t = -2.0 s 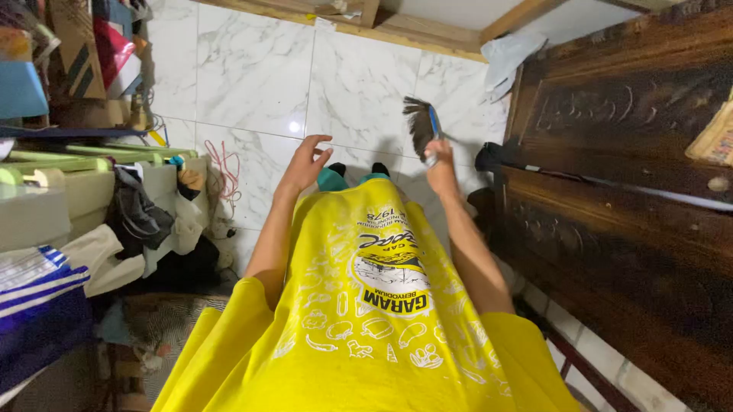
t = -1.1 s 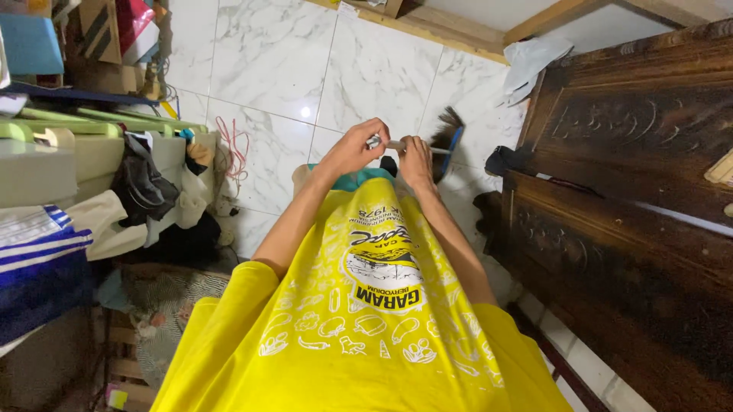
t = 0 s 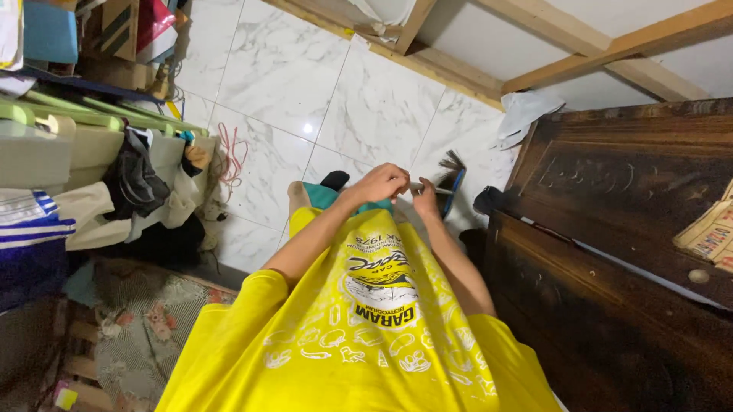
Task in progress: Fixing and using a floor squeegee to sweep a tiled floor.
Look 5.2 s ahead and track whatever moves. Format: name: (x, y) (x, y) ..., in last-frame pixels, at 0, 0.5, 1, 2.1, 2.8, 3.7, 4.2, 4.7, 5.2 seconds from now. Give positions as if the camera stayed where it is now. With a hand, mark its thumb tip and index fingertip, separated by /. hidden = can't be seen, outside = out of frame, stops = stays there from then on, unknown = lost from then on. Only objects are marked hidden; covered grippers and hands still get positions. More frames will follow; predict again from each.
blue-headed broom with white handle: (440, 190) (420, 176) (407, 166) (363, 171) (324, 190) (327, 199) (293, 206) (318, 192) (302, 216)
left hand: (405, 184)/(398, 194) (371, 160)/(365, 175) (370, 170)/(360, 177) (303, 172)/(295, 188) (239, 199)/(246, 218) (240, 235)/(251, 250) (221, 260)/(234, 271) (250, 241)/(256, 251) (230, 260)/(242, 272)
right hand: (413, 187)/(420, 176) (392, 170)/(395, 164) (381, 167)/(389, 158) (342, 171)/(350, 164) (305, 189)/(311, 178) (310, 207)/(314, 194) (291, 217)/(290, 204) (318, 194)/(315, 183) (296, 222)/(296, 210)

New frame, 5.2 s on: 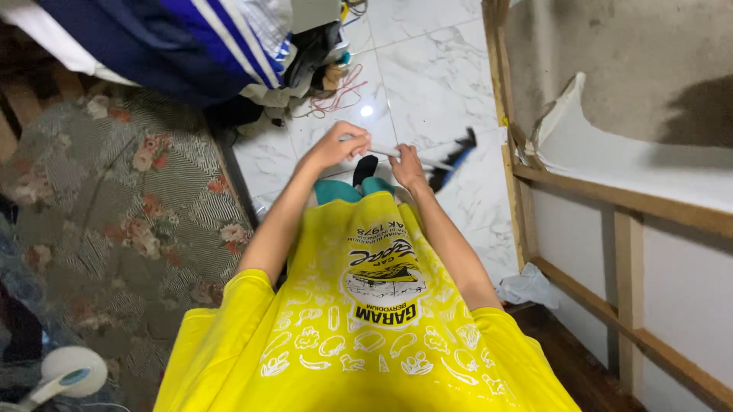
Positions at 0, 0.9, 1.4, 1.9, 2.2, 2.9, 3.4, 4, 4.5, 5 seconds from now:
blue-headed broom with white handle: (423, 160) (461, 188) (467, 167) (477, 238) (488, 226) (497, 260) (492, 281) (501, 244) (488, 246) (484, 249)
left hand: (370, 136)/(362, 153) (438, 147)/(419, 156) (456, 142)/(439, 144) (461, 186)/(452, 192) (490, 219)/(483, 216) (507, 245)/(493, 241) (516, 235)/(496, 236) (518, 211)/(495, 209) (498, 214)/(478, 215) (492, 210)/(478, 212)
right hand: (389, 156)/(395, 147) (426, 174)/(431, 167) (432, 158)/(436, 149) (444, 212)/(448, 207) (451, 211)/(456, 204) (462, 234)/(467, 230) (461, 243)/(466, 241) (464, 211)/(470, 206) (451, 221)/(457, 216) (458, 222)/(464, 218)

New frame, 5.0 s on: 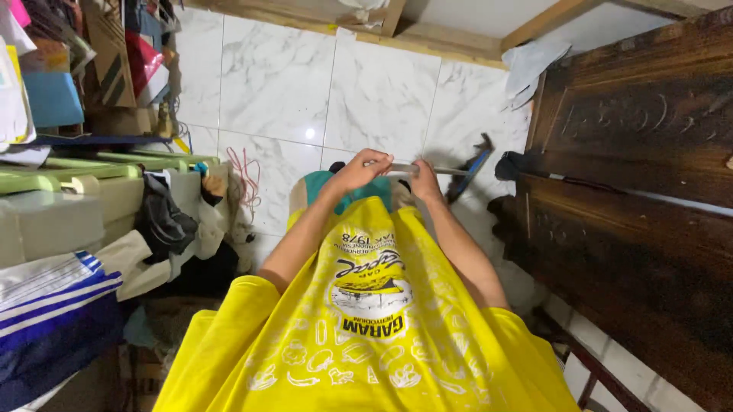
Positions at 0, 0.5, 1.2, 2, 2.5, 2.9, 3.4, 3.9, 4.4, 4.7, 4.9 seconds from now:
blue-headed broom with white handle: (441, 171) (395, 154) (341, 135) (355, 140) (373, 144) (391, 134) (355, 146) (425, 161) (461, 151) (461, 139) (431, 127)
left hand: (389, 161)/(388, 172) (331, 142)/(333, 154) (274, 143)/(274, 161) (285, 151)/(286, 169) (311, 156)/(317, 164) (327, 140)/(321, 158) (279, 152)/(282, 172) (367, 146)/(359, 165) (394, 136)/(390, 152) (412, 140)/(411, 155) (379, 140)/(375, 158)
right hand: (411, 170)/(411, 161) (366, 157)/(367, 148) (315, 148)/(315, 141) (333, 159)/(329, 150) (353, 161)/(351, 148) (373, 145)/(374, 156) (327, 161)/(326, 153) (398, 165)/(399, 156) (422, 157)/(423, 147) (426, 151)/(427, 140) (396, 146)/(396, 139)

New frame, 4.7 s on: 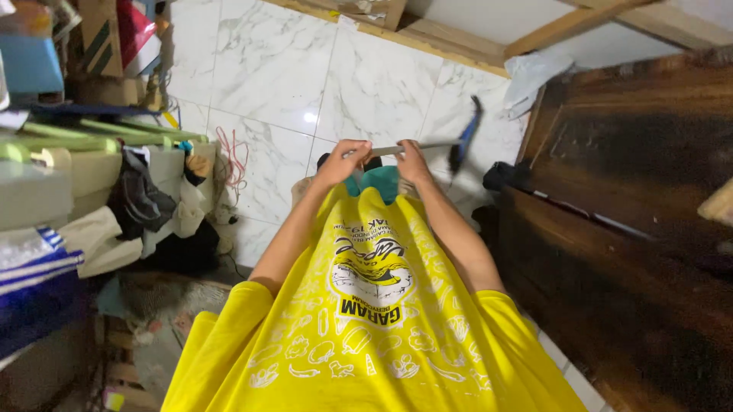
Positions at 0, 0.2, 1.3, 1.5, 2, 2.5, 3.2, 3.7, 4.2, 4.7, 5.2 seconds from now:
blue-headed broom with white handle: (427, 145) (394, 132) (379, 137) (364, 141) (355, 112) (347, 152) (419, 170) (422, 143) (483, 172) (464, 170) (441, 154)
left hand: (369, 145)/(368, 160) (331, 143)/(327, 161) (308, 168)/(311, 184) (291, 173)/(297, 189) (259, 176)/(246, 151) (337, 156)/(338, 141) (441, 189)/(443, 184) (436, 165)/(434, 160) (489, 191)/(484, 188) (464, 186)/(462, 182) (452, 183)/(448, 171)
right hand: (397, 153)/(399, 142) (363, 146)/(364, 138) (358, 155)/(356, 144) (348, 158)/(344, 148) (371, 105)/(373, 101) (422, 164)/(418, 166) (486, 193)/(476, 193) (507, 184)/(499, 189) (619, 226)/(600, 234) (567, 208)/(555, 218) (546, 202)/(535, 224)

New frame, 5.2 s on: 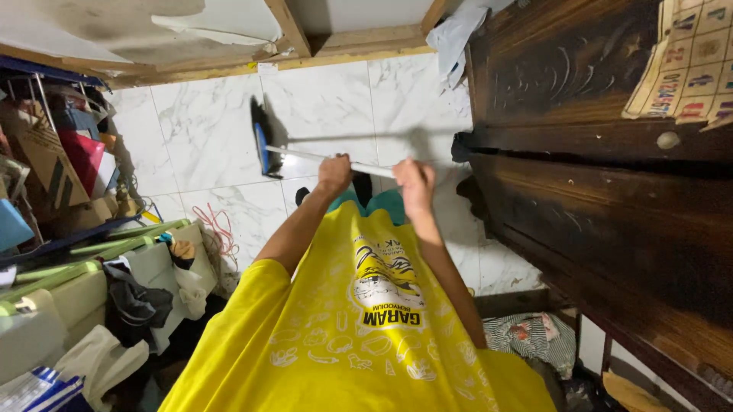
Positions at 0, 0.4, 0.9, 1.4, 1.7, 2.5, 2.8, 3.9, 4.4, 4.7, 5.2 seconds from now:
blue-headed broom with white handle: (314, 157) (374, 157) (312, 158) (356, 153) (334, 157) (338, 144) (397, 132) (337, 139) (397, 130) (359, 129) (405, 143)
left hand: (356, 173)/(349, 164) (400, 173)/(395, 164) (348, 177)/(347, 167) (391, 172)/(385, 166) (362, 169)/(363, 164) (368, 159)/(363, 148) (431, 157)/(422, 145) (373, 161)/(368, 152) (422, 156)/(418, 147) (382, 157)/(382, 147) (427, 166)/(423, 154)
right hand: (409, 159)/(410, 183) (462, 175)/(452, 197) (420, 170)/(413, 192) (489, 164)/(469, 195) (424, 158)/(423, 186) (450, 143)/(446, 172) (558, 150)/(529, 179) (460, 147)/(455, 173) (529, 163)/(519, 192) (466, 168)/(463, 189) (549, 172)/(518, 196)

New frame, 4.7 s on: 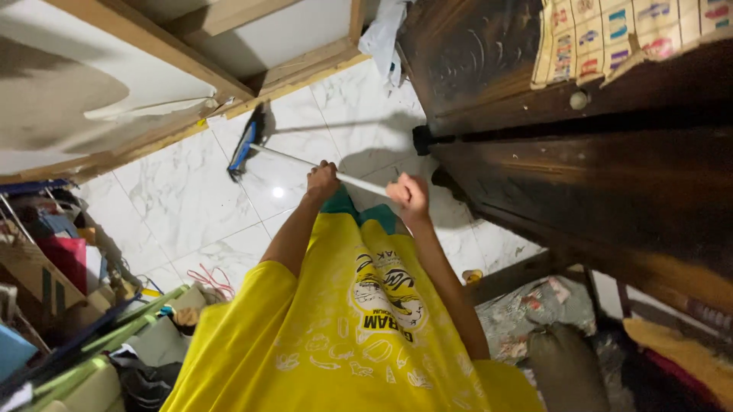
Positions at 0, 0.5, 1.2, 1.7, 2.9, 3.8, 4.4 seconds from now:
blue-headed broom with white handle: (305, 164) (347, 166) (316, 184) (272, 205) (251, 201) (243, 219) (304, 193)
left hand: (341, 180)/(338, 170) (382, 178)/(375, 167) (356, 188)/(353, 179) (312, 206)/(312, 199) (306, 200)/(302, 191) (296, 216)/(292, 205) (349, 203)/(351, 193)
right hand: (409, 174)/(413, 194) (477, 161)/(458, 191) (429, 164)/(408, 191) (361, 176)/(345, 208) (368, 163)/(349, 197) (377, 185)/(347, 209) (461, 191)/(425, 208)

